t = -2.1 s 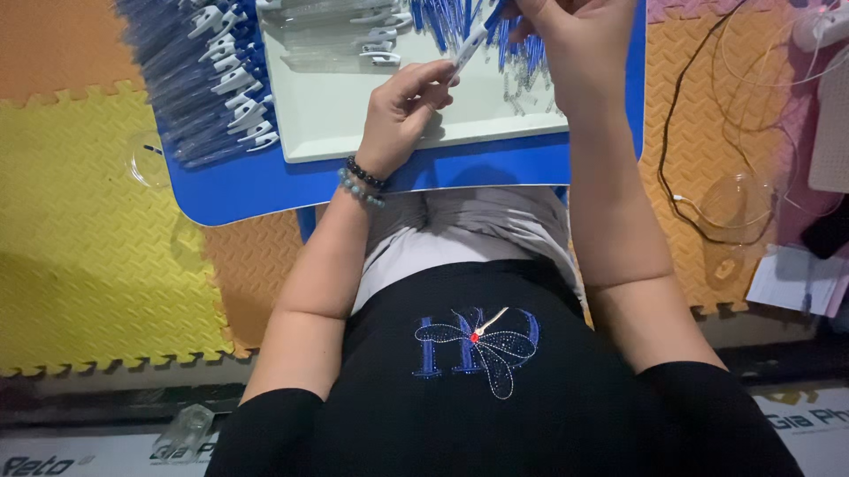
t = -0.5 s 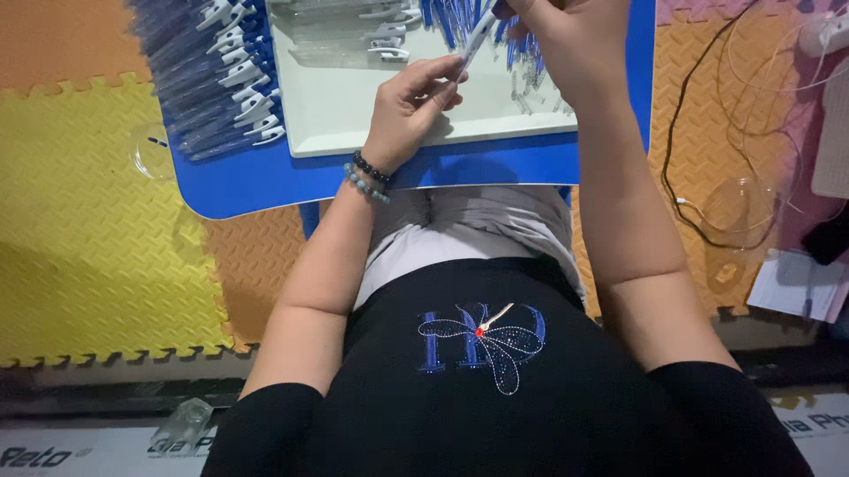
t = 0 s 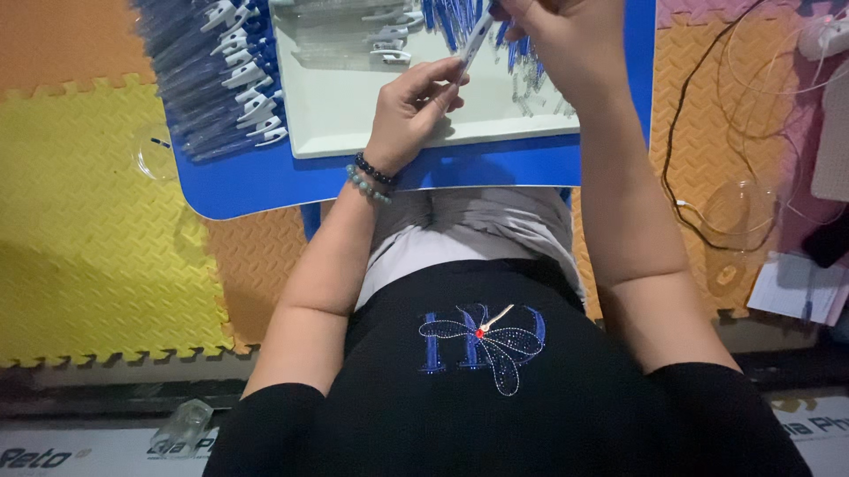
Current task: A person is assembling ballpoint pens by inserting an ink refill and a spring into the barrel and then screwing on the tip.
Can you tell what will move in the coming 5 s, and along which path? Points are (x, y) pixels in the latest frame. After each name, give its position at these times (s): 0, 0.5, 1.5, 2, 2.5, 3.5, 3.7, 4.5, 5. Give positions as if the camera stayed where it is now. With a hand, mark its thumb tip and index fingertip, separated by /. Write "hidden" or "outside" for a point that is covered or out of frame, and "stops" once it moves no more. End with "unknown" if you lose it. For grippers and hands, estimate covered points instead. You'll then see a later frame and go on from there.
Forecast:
clear pen barrel with white clip: (464, 61) (462, 60) (465, 63) (464, 63) (439, 57) hidden hidden hidden hidden
clear pen barrel with white clip: (358, 58) (358, 58) (358, 58) (358, 58) (358, 58) (358, 58) (365, 56) (417, 55) (449, 75)
left hand: (455, 89)/(462, 64) (449, 84)/(460, 58) (452, 87)/(459, 65) (448, 85)/(459, 64) (415, 85)/(428, 56) (330, 50)/(343, 39) (356, 50)/(362, 51) (407, 72)/(415, 52) (440, 91)/(447, 75)
right hand: outside outside (497, 16)/(502, 17) (501, 12)/(499, 5) outside/(515, 9) (501, 56)/(502, 59) (483, 56)/(466, 47) (503, 20)/(511, 12) (489, 25)/(502, 19)

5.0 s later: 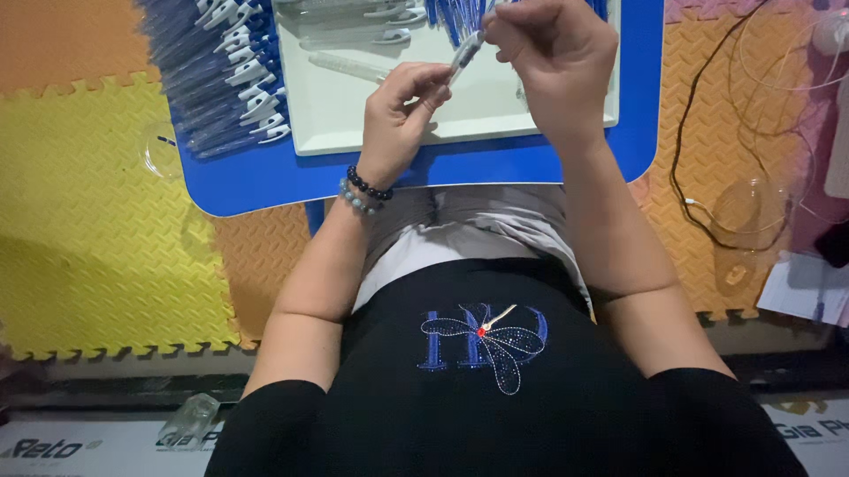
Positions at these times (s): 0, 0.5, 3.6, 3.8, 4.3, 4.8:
blue pen plunger: hidden hidden hidden hidden (504, 26) (483, 29)
right hand: (492, 22)/(505, 16) (515, 12)/(516, 18) (505, 20)/(504, 17) (501, 31)/(499, 19) (498, 21)/outside outside

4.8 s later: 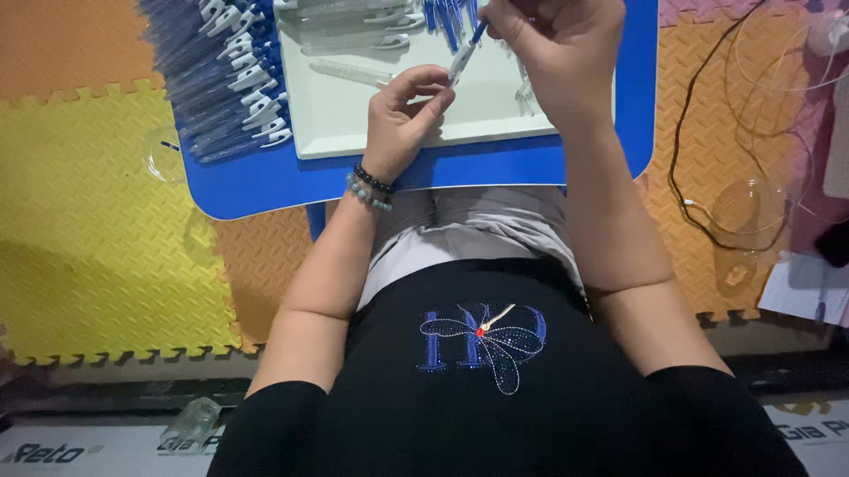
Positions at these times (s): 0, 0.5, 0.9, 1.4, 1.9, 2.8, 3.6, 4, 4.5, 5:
right hand: (486, 1)/outside (485, 2)/outside (483, 2)/outside (486, 3)/outside (488, 8)/(494, 9) (485, 37)/(488, 40) (489, 31)/(491, 30) (488, 34)/(493, 36) (493, 25)/(492, 28) (485, 35)/(482, 32)

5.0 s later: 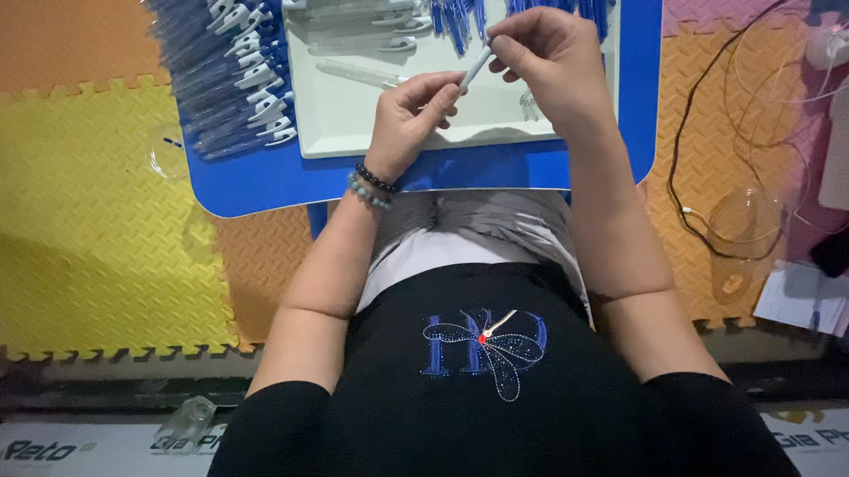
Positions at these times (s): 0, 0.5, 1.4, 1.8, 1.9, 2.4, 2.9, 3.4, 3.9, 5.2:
clear pen barrel with white clip: (463, 83) (459, 78) (464, 77) (453, 77) (416, 69) (209, 16) hidden hidden hidden hidden
clear pen barrel with white clip: (367, 74) (367, 74) (367, 74) (367, 74) (367, 74) (367, 74) (367, 74) (369, 84) (446, 64) (485, 80)
blue pen plunger: (492, 45) (486, 38) (491, 36) (483, 37) (449, 37) hidden hidden hidden hidden hidden
left hand: (455, 93)/(462, 76) (455, 88)/(461, 74) (457, 86)/(465, 74) (447, 87)/(455, 69) (414, 77)/(420, 58) (206, 34)/(220, 13) (273, 47)/(283, 25) (375, 78)/(376, 79) (436, 76)/(447, 58) (469, 91)/(482, 73)
right hand: (492, 40)/(489, 37) (496, 41)/(490, 33) (501, 33)/(490, 25) (498, 37)/(492, 20) (507, 32)/(501, 16) (523, 39)/(522, 36) (535, 105)/(527, 106) (534, 87)/(526, 65) (531, 40)/(538, 35) (521, 36)/(524, 34)

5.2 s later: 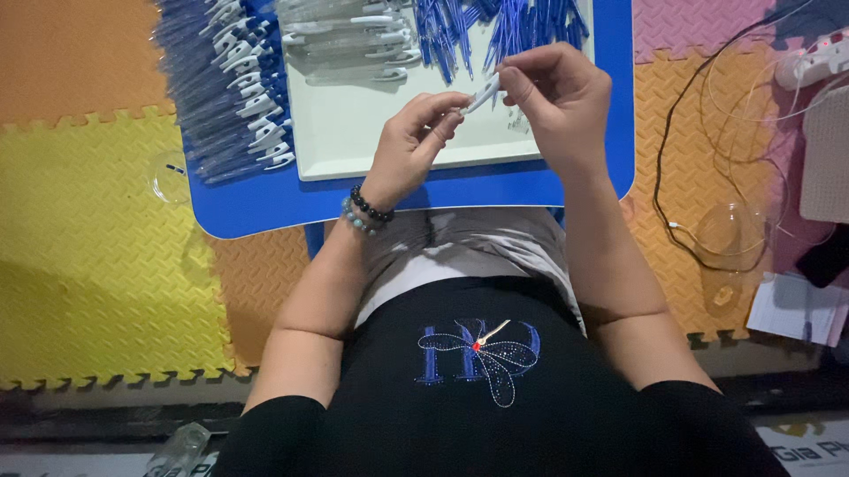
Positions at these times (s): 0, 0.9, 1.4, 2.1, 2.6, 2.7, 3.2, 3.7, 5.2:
clear pen barrel with white clip: (468, 107) (468, 107) (423, 64) (434, 75) (448, 85) (454, 87) (454, 96) (450, 94) (443, 88)
blue ink refill: hidden hidden hidden hidden (497, 30) (493, 39) (488, 52) (461, 79) (447, 83)
left hand: (457, 118)/(468, 101) (458, 117)/(468, 101) (419, 90)/(419, 63) (430, 98)/(434, 78) (438, 105)/(449, 87) (441, 108)/(453, 90) (444, 112)/(456, 95) (448, 114)/(455, 96) (440, 108)/(446, 87)
right hand: (503, 68)/(505, 66) (515, 69)/(508, 66) (529, 65)/(526, 62) (511, 62)/(520, 24) (533, 8)/(532, 11) outside (528, 4)/(523, 6) (485, 36)/(478, 35) (492, 45)/(508, 45)

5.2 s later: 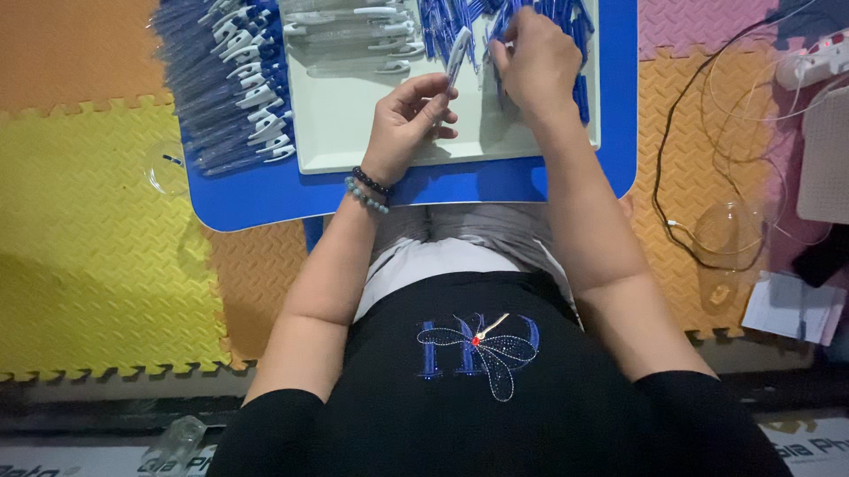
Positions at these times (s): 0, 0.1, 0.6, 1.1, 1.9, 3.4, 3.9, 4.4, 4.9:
blue ink refill: (451, 76) (451, 77) (454, 76) (452, 75) (457, 84) (460, 90) (459, 88) stops
blue pen plunger: hidden hidden hidden hidden (511, 25) (494, 40) (487, 41) (484, 38) (484, 33)
right hand: (495, 38)/(511, 39) (495, 43)/(509, 42) (503, 54)/(520, 47) (507, 47)/(514, 28) (522, 22)/(520, 3) (505, 12)/(511, 3) (493, 28)/(502, 6) (489, 28)/(491, 19) (493, 30)/(484, 23)

